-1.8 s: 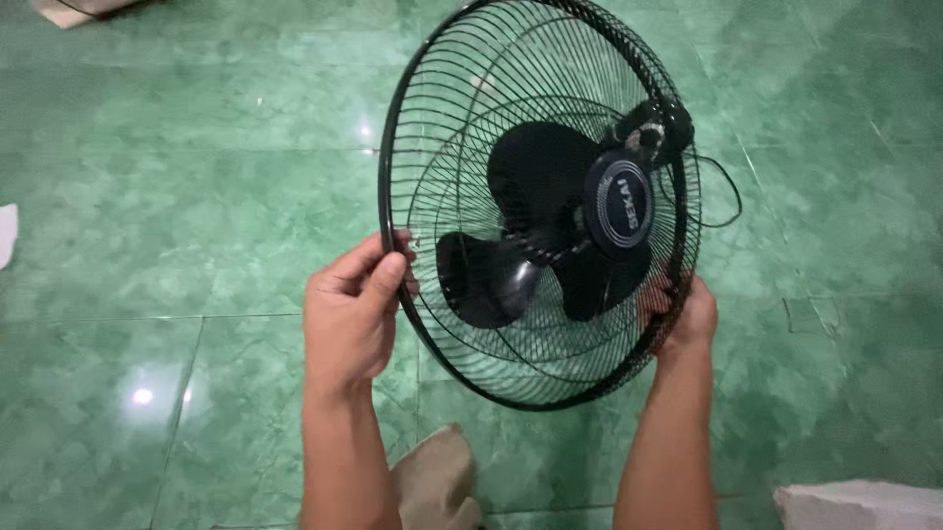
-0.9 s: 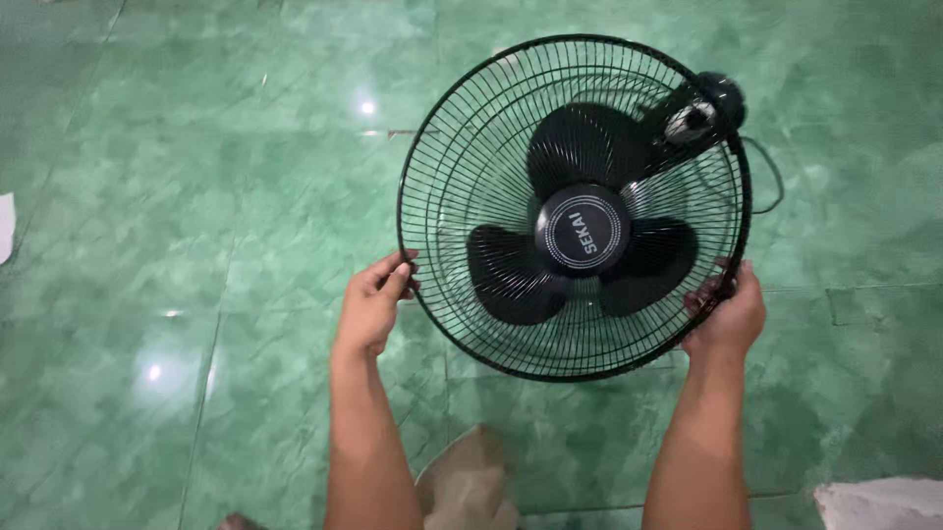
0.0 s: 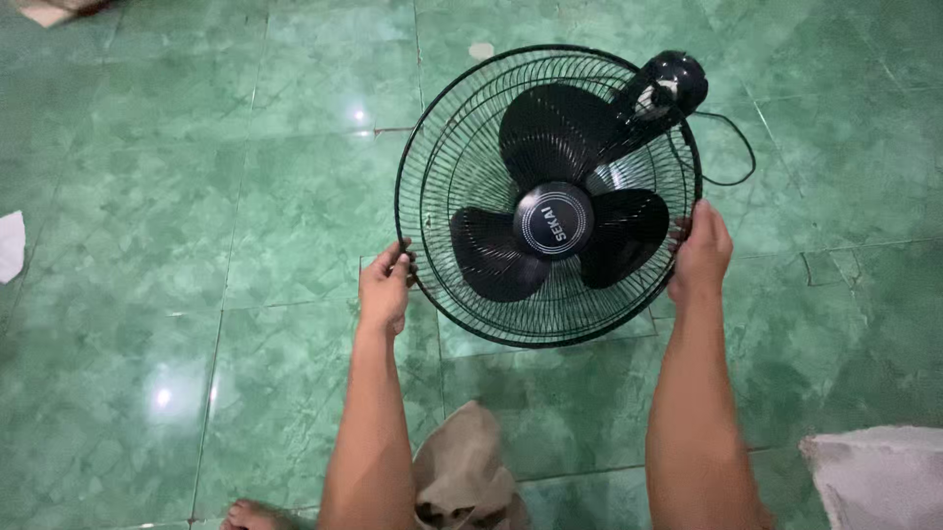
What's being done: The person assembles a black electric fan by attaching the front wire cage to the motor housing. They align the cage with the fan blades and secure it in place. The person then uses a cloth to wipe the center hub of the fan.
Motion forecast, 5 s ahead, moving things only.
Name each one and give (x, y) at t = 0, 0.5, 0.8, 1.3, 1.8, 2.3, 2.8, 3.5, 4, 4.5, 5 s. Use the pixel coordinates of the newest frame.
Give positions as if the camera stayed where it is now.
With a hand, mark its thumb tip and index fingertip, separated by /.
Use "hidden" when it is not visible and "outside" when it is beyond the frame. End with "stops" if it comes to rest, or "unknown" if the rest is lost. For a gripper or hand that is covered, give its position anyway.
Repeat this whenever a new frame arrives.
black wire front fan cage: (550, 202) (567, 190) (566, 192) (567, 188) (577, 182) (576, 182) (570, 187) (570, 187) (567, 192) (574, 195) (576, 197)
left hand: (406, 255)/(410, 238) (425, 266)/(432, 253) (437, 278)/(441, 269) (444, 287)/(451, 277) (445, 284)/(448, 270) (443, 282)/(445, 271) (429, 264)/(432, 259) (425, 234)/(430, 237) (417, 217)/(420, 215) (421, 219)/(424, 218) (426, 216)/(427, 211)
right hand: (708, 202)/(686, 207) (714, 180)/(707, 173) (714, 163)/(706, 155) (709, 149)/(706, 141) (718, 143)/(707, 144) (719, 142)/(711, 136) (715, 142)/(703, 141) (711, 142)/(698, 139) (712, 162)/(702, 157) (717, 168)/(706, 167) (717, 173)/(705, 170)

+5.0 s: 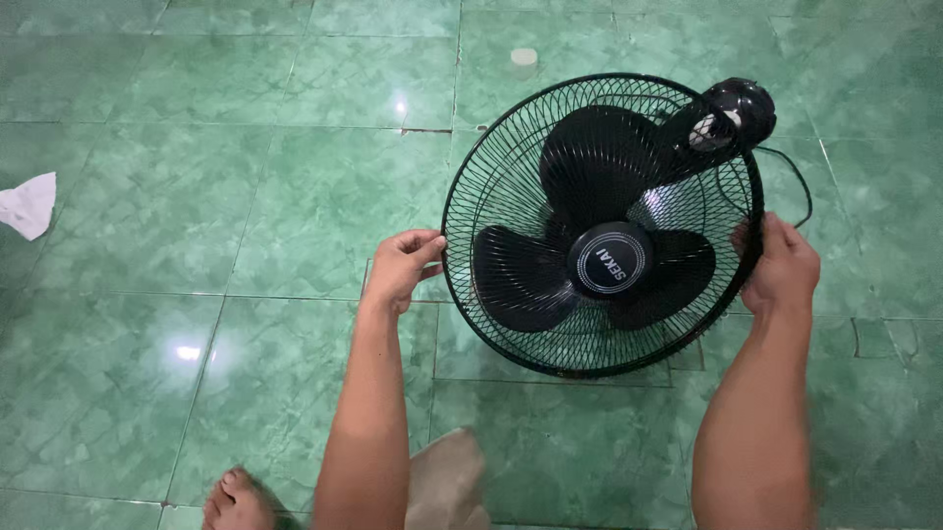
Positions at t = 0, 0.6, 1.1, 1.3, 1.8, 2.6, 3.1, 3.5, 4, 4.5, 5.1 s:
left hand: (442, 241)/(445, 234) (444, 239)/(446, 224) (445, 239)/(449, 235) (446, 239)/(449, 234) (446, 240)/(449, 235) (448, 246)/(449, 240) (446, 248)/(448, 243) (445, 247)/(467, 272) (444, 260)/(474, 279) (495, 301)/(484, 270) (488, 282)/(467, 275)
right hand: (770, 217)/(756, 213) (772, 224)/(756, 221) (769, 232)/(751, 230) (768, 232)/(751, 230) (772, 232)/(757, 228) (784, 218)/(761, 229) (777, 207)/(766, 231) (777, 210)/(765, 239) (779, 213)/(771, 247) (787, 222)/(754, 245) (774, 257)/(717, 300)

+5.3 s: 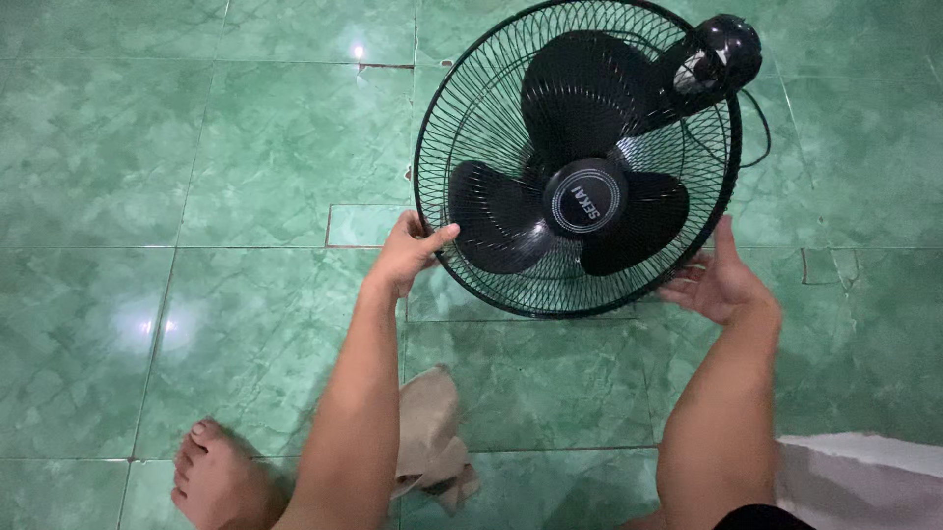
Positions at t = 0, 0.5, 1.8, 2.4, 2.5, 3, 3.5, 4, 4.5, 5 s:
left hand: (456, 228)/(438, 223) (454, 236)/(447, 230) (438, 193)/(414, 191) (437, 194)/(414, 190) (436, 196)/(413, 192) (447, 158)/(418, 150) (499, 51)/(460, 49) (500, 62)/(459, 56) (423, 110)/(426, 116) (415, 149)/(419, 154)
right hand: (725, 217)/(673, 255) (721, 233)/(668, 270) (745, 40)/(731, 84) (693, 28)/(709, 73) (694, 29)/(711, 76) (644, 2)/(676, 23) (624, 0)/(663, 16) (606, 7)/(652, 11) (605, 7)/(653, 4) (721, 56)/(739, 80)

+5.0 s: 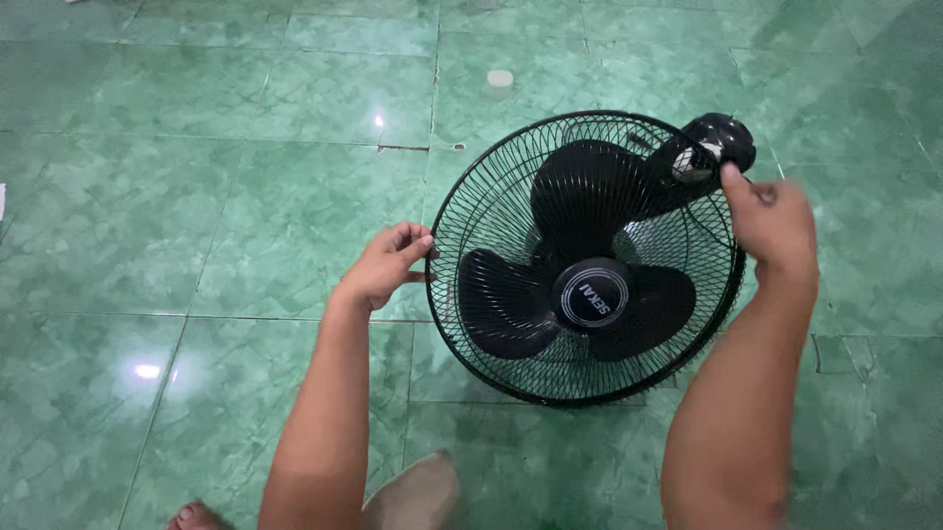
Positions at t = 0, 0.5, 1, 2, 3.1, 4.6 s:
black wire front fan cage: (586, 265) (581, 267) (550, 293) (438, 101) (339, 234) (116, 424)
beige cloth: (414, 496) (414, 496) (414, 496) (414, 496) hidden (671, 476)
left hand: (431, 238)/(433, 242) (422, 269)/(425, 267) (380, 280)/(383, 277) (200, 245)/(278, 277) (231, 178)/(366, 87) outside/(48, 201)
right hand: (729, 169)/(747, 188) (739, 191)/(732, 217) (712, 204)/(693, 239) (680, 159)/(628, 168) (552, 232)/(517, 229) (784, 351)/(747, 327)

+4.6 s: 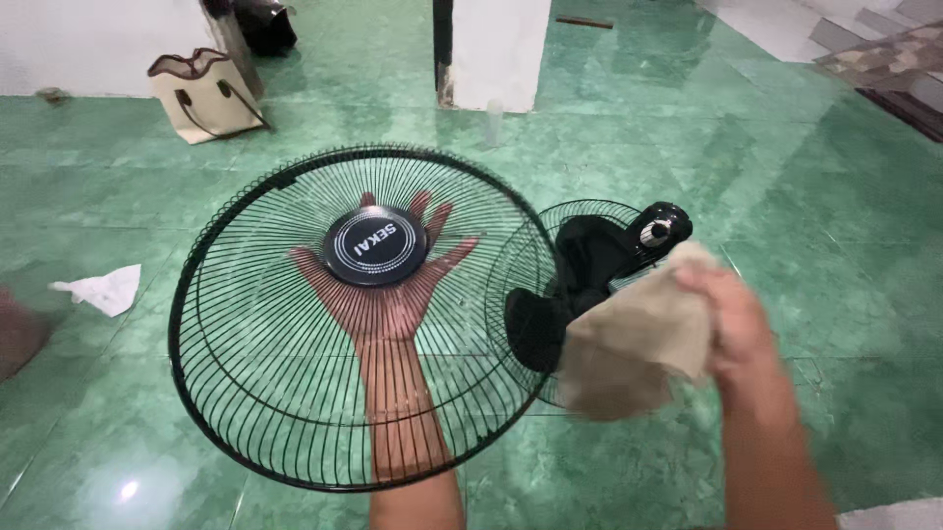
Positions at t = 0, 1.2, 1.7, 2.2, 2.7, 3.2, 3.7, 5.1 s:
black wire front fan cage: (368, 294) (477, 356) (448, 354) (465, 371) (459, 371) (483, 358) (500, 361) (480, 356)
beige cloth: (637, 336) (494, 292) (489, 289) (517, 368) (516, 357) (520, 318) (566, 329) (551, 387)
left hand: (290, 254)/(372, 189) (428, 313)/(494, 279) (431, 324)/(473, 280) (417, 320)/(477, 276) (422, 312)/(490, 266) (449, 321)/(510, 278) (473, 310)/(540, 277) (422, 293)/(489, 254)
right hand: (685, 272)/(669, 269) (533, 227)/(535, 230) (442, 340)/(447, 275) (544, 394)/(504, 372) (506, 414)/(458, 361) (489, 375)/(466, 322) (537, 366)/(523, 338) (558, 445)/(517, 413)

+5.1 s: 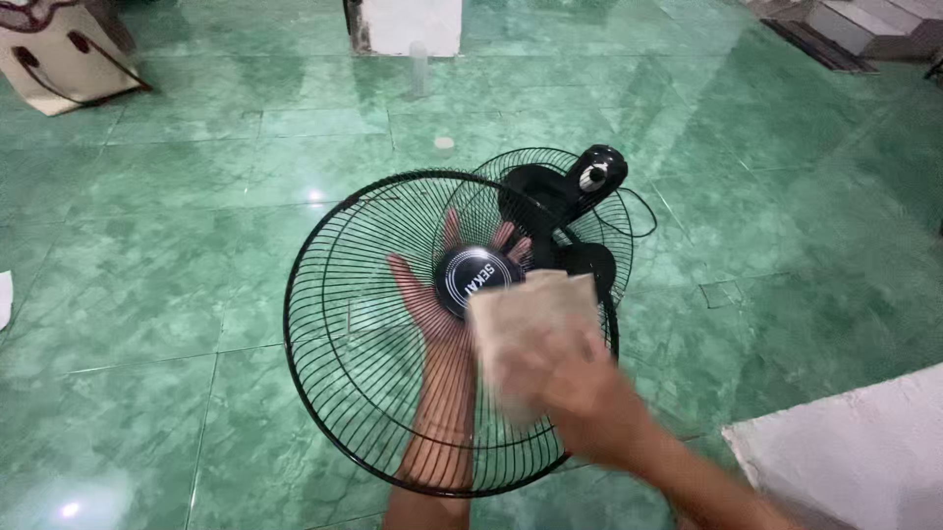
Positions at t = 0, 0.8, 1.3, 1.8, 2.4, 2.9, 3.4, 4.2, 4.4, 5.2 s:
black wire front fan cage: (460, 317) (454, 323) (454, 323) (454, 322) (472, 334) (493, 342) (482, 334) (480, 329) (459, 329) (353, 305)
beige cloth: (533, 336) (493, 377) (570, 279) (539, 333) (487, 245) (434, 343) (545, 212) (538, 247) (476, 312) (486, 357)
left hand: (388, 260)/(457, 210) (361, 270)/(433, 213) (405, 268)/(483, 220) (399, 270)/(473, 221) (457, 284)/(517, 252) (427, 365)/(398, 339) (406, 271)/(499, 231) (427, 278)/(516, 259) (405, 272)/(491, 226) (298, 257)/(356, 215)
right hand: (548, 389)/(507, 365) (529, 442)/(468, 440) (569, 309)/(531, 278) (546, 380)/(505, 352) (472, 281)/(482, 291) (441, 368)/(402, 358) (568, 216)/(560, 193) (562, 252)/(542, 226) (498, 345)/(456, 316) (484, 433)/(461, 364)

